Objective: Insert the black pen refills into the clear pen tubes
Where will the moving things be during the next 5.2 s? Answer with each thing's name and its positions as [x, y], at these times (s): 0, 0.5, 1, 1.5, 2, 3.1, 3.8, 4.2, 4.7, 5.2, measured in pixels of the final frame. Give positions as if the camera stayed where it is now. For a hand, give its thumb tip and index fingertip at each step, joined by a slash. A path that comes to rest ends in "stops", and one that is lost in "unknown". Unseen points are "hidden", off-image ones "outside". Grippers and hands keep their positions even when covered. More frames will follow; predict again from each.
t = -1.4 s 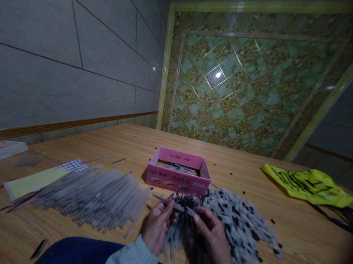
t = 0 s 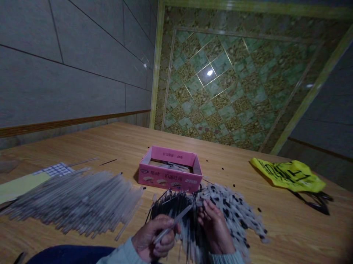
clear pen tube: [173, 224] [176, 223] [179, 224] [184, 233] [183, 233] [173, 217] [174, 217] [167, 207] [163, 202] [162, 201]
black pen refill: hidden hidden hidden hidden hidden hidden hidden [191, 207] [181, 214] [177, 210]
left hand: [174, 221]/[179, 231] [174, 223]/[178, 233] [177, 227]/[180, 236] [185, 235]/[190, 242] [186, 233]/[188, 243] [177, 214]/[178, 219] [176, 213]/[179, 217] [167, 204]/[167, 199] [160, 200]/[160, 196] [159, 200]/[160, 195]
right hand: [203, 203]/[203, 203] [199, 204]/[195, 205] [196, 206]/[194, 207] [197, 206]/[190, 210] [193, 205]/[191, 216] [210, 208]/[209, 212] [213, 220]/[211, 218] [195, 203]/[195, 203] [187, 213]/[184, 214] [185, 214]/[182, 211]

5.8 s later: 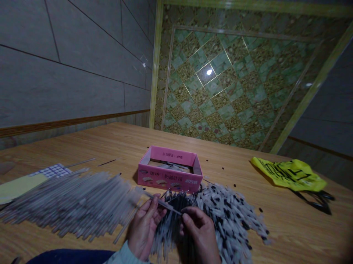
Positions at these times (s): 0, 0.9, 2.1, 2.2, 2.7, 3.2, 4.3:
left hand: [159, 200]/[159, 197] [167, 206]/[167, 205] [167, 204]/[167, 205] [167, 205]/[168, 206] [168, 204]/[168, 205] [169, 206]/[169, 206] [170, 205]/[170, 207]
right hand: [183, 216]/[183, 213] [186, 217]/[185, 216] [182, 217]/[182, 215] [183, 218]/[181, 218] [184, 217]/[185, 232] [183, 216]/[182, 223] [181, 217]/[179, 220]

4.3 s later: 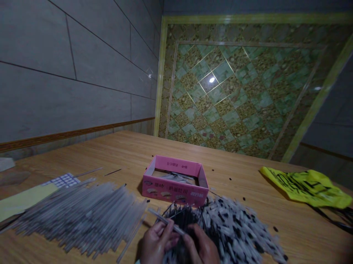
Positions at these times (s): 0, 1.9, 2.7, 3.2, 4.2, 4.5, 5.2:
clear pen tube: hidden [182, 211] [169, 223] [163, 217] [177, 231] [169, 222] [170, 223]
black pen refill: hidden hidden hidden [194, 242] [187, 248] hidden hidden
right hand: [187, 234]/[185, 238] [190, 214]/[194, 203] [213, 237]/[212, 236] [194, 242]/[198, 250] [191, 247]/[193, 250] [207, 226]/[207, 230] [224, 241]/[218, 239]

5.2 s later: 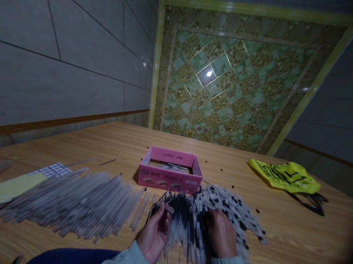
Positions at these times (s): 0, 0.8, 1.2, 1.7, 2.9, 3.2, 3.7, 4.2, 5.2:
left hand: [163, 208]/[164, 205] [168, 205]/[167, 206] [169, 205]/[168, 207] [169, 205]/[168, 208] [171, 207]/[169, 209] [173, 209]/[171, 210] [171, 208]/[170, 210] stops
right hand: [213, 222]/[208, 221] [185, 219]/[185, 215] [184, 220]/[184, 217] [185, 221]/[184, 218] [187, 220]/[185, 221] [189, 218]/[188, 231] [188, 217]/[188, 233] [185, 221]/[184, 226] [184, 222]/[182, 226]

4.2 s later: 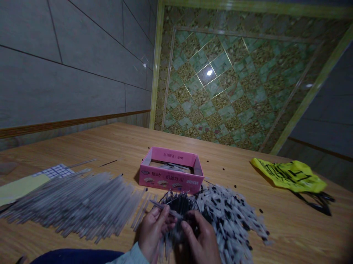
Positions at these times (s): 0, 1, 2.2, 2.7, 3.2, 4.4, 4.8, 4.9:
clear pen tube: [167, 210] [166, 209] [168, 210] [167, 210] [167, 210] [173, 219] [182, 230] [184, 230]
left hand: [171, 208]/[171, 211] [171, 207]/[171, 211] [172, 208]/[172, 211] [168, 206]/[170, 208] [168, 205]/[170, 207] [174, 209]/[178, 212] [184, 224]/[187, 233] [185, 226]/[188, 236]
right hand: [186, 221]/[185, 226] [185, 222]/[183, 226] [183, 223]/[185, 240] [205, 212]/[204, 215] [205, 224]/[201, 219] [203, 212]/[203, 207] unknown

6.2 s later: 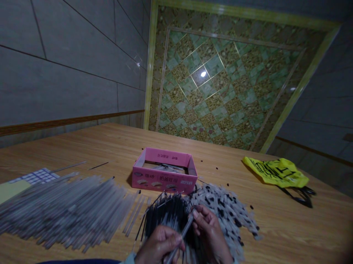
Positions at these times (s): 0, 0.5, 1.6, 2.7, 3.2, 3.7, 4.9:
clear pen tube: [181, 237] [180, 237] [168, 210] hidden hidden hidden hidden
clear pen tube: hidden hidden hidden hidden hidden [162, 202] [160, 208]
left hand: [180, 232]/[182, 249] [179, 233]/[181, 249] [169, 215]/[171, 225] [159, 240]/[163, 257] [166, 243]/[172, 257] unknown
right hand: [194, 211]/[194, 211] [190, 211]/[189, 212] [189, 214]/[189, 214] [145, 208]/[142, 209] [119, 239]/[126, 235] [172, 202]/[174, 196] [200, 222]/[198, 219]

